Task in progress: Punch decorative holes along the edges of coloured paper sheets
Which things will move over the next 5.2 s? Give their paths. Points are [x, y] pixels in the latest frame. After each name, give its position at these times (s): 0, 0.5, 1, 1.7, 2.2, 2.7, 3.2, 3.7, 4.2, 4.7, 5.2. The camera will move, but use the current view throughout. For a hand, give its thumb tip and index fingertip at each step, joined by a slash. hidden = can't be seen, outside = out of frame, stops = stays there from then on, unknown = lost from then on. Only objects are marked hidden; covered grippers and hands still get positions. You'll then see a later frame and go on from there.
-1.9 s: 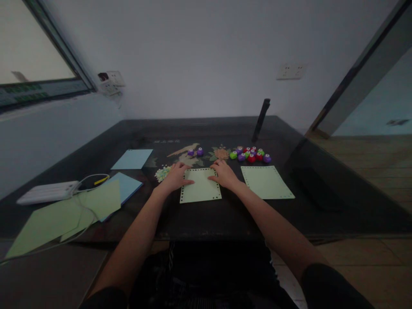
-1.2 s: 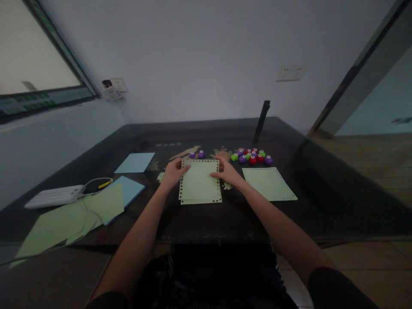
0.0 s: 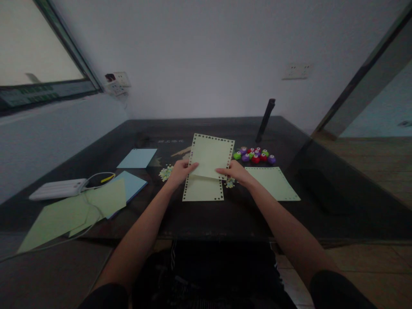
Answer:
light green sheet with punched border: [211, 157] [234, 144] [236, 149] [237, 146] [240, 143] [238, 144] [239, 144] [238, 144] [229, 146] stops
small purple craft punch: [195, 153] [195, 153] [196, 153] [220, 168] [226, 170] stops
left hand: [198, 164]/[198, 167] [195, 160]/[196, 161] [198, 157]/[198, 151] [224, 170]/[224, 165] [226, 171]/[227, 169] stops
right hand: [216, 171]/[216, 168] [232, 161]/[233, 162] [234, 167]/[233, 164] [234, 164]/[233, 162] [234, 163]/[234, 160] [233, 163]/[233, 163] [233, 163]/[233, 163] [232, 163]/[233, 164] [230, 166]/[230, 168] [229, 167]/[231, 171] [228, 166]/[231, 173]

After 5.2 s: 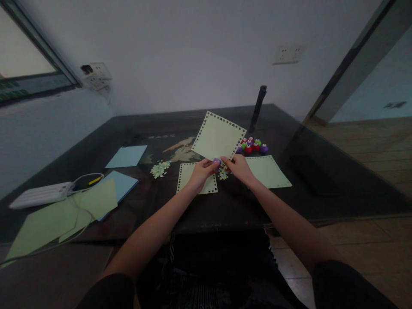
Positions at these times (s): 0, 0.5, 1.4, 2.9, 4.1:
light green sheet with punched border: [218, 138] [218, 137] [218, 138] [216, 140] [235, 129]
small purple craft punch: [217, 161] [217, 161] [216, 162] [217, 163] [223, 170]
left hand: [220, 162]/[219, 162] [220, 163]/[219, 162] [219, 163]/[218, 161] [220, 162]/[221, 161] [224, 178]/[228, 163]
right hand: [220, 158]/[223, 165] [221, 158]/[224, 165] [221, 159]/[223, 166] [222, 158]/[221, 164] [232, 149]/[231, 158]

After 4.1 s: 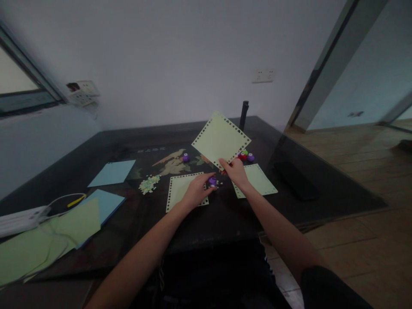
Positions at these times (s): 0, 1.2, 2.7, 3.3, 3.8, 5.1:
light green sheet with punched border: [221, 142] [219, 143] [257, 146] [251, 150] [244, 159] [250, 180]
small purple craft punch: [212, 181] [208, 177] [219, 161] stops
left hand: [214, 189]/[216, 174] [207, 172]/[211, 170] [221, 167]/[221, 162] [221, 153]/[222, 155] [224, 164]/[224, 166] [236, 188]/[238, 188]
right hand: [219, 160]/[220, 169] [218, 161]/[218, 169] [258, 160]/[257, 161] [256, 162]/[254, 160] [258, 162]/[255, 161] [263, 175]/[265, 175]

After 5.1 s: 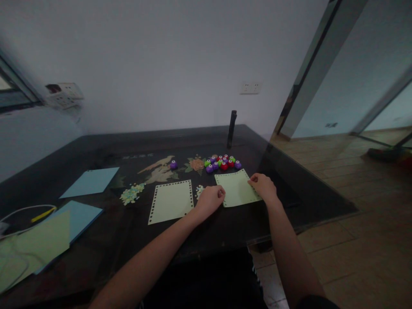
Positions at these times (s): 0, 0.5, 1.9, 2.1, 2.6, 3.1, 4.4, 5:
light green sheet with punched border: [171, 201] [171, 201] [171, 201] [171, 201] [173, 197] [172, 174] [145, 160] [167, 159]
small purple craft punch: [173, 165] [173, 165] [173, 165] [173, 165] [173, 165] hidden hidden [197, 172]
left hand: [223, 196]/[225, 196] [224, 188]/[221, 178] [164, 190]/[165, 183] [165, 194]/[164, 183] [161, 185]/[160, 184] [166, 185]/[170, 182] [153, 172]/[156, 173] [178, 175]/[179, 172]
right hand: [249, 182]/[251, 183] [250, 179]/[250, 177] [188, 184]/[188, 178] [185, 190]/[186, 180] [184, 183]/[186, 178] [184, 172]/[184, 169] [171, 169]/[176, 164] [194, 179]/[197, 172]

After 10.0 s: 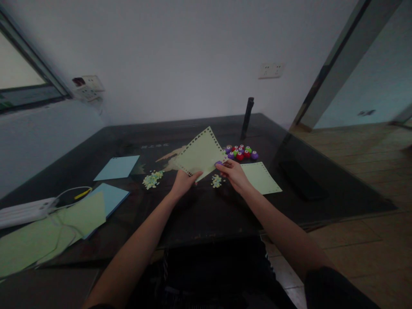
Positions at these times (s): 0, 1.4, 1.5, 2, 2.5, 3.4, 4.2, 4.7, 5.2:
left hand: [202, 172]/[201, 171] [202, 172]/[203, 175] [202, 171]/[203, 175] [199, 167]/[199, 172] [198, 167]/[199, 172] [198, 168]/[199, 174] [199, 168]/[200, 174] [199, 168]/[200, 172] [206, 170]/[210, 169]
right hand: [215, 166]/[220, 165] [216, 165]/[219, 166] [215, 165]/[218, 167] [217, 163]/[214, 166] [220, 159]/[215, 170] [216, 163]/[220, 175] [214, 169]/[217, 172] stops

